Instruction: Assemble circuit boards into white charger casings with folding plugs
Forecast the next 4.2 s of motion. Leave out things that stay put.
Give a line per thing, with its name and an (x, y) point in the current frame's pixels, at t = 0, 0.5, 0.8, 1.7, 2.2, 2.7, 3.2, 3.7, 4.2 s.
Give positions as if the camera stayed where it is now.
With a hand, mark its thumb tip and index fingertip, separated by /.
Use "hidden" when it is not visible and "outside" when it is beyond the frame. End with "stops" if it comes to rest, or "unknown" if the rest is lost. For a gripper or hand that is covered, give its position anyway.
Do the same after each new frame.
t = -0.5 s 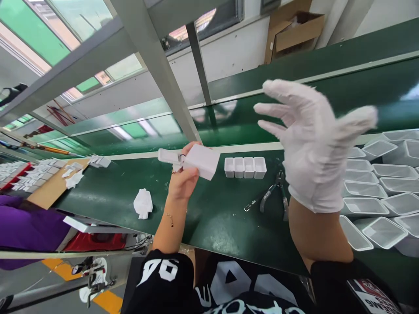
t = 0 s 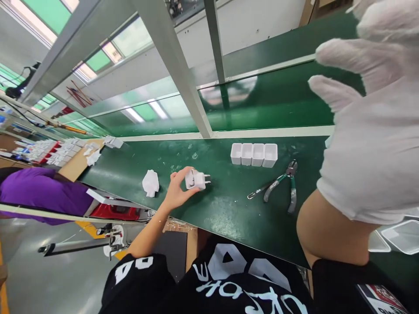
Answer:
white charger casing with plug: (196, 180) (199, 177) (206, 182) (217, 161) (226, 165) (182, 136) (171, 135) (176, 131) (198, 125)
black tweezers: (261, 189) (261, 189) (261, 189) (261, 189) (261, 189) (261, 189) (265, 160) (277, 71) (273, 131)
left hand: (203, 189)/(195, 173) (209, 188)/(203, 175) (211, 191)/(204, 174) (193, 148)/(226, 152) (197, 146)/(231, 153) (144, 113)/(191, 115) (145, 118)/(174, 123) (156, 121)/(175, 123) (178, 112)/(202, 110)

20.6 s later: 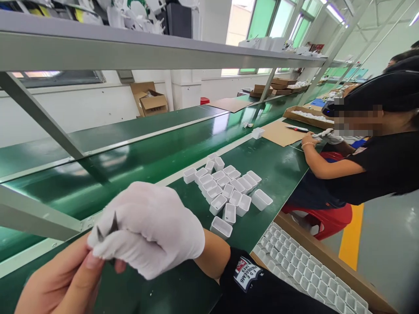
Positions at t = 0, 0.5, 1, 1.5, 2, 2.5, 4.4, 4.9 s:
black tweezers: (107, 234) (126, 220) (122, 213) (119, 208) (108, 214) (105, 220) hidden hidden
right hand: (80, 255)/(61, 266) (125, 218)/(122, 218) (141, 180)/(144, 180) (144, 171)/(135, 176) (148, 173)/(146, 180) (115, 183)/(121, 203) (122, 179)/(127, 189) (117, 184)/(113, 189)

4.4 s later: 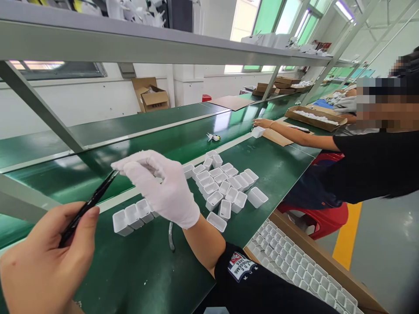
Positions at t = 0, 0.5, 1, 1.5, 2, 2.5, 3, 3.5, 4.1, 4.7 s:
black tweezers: hidden hidden hidden (91, 193) (107, 188) (108, 185) (105, 189) (107, 189) (111, 189) (122, 176)
right hand: (117, 168)/(121, 178) (111, 173)/(108, 178) (118, 172)/(112, 175) (142, 162)/(126, 168) (171, 137)/(137, 146) (153, 150)/(124, 162) (149, 161)/(115, 170) (145, 163)/(117, 171) (136, 168)/(119, 173) (131, 195)/(111, 200)

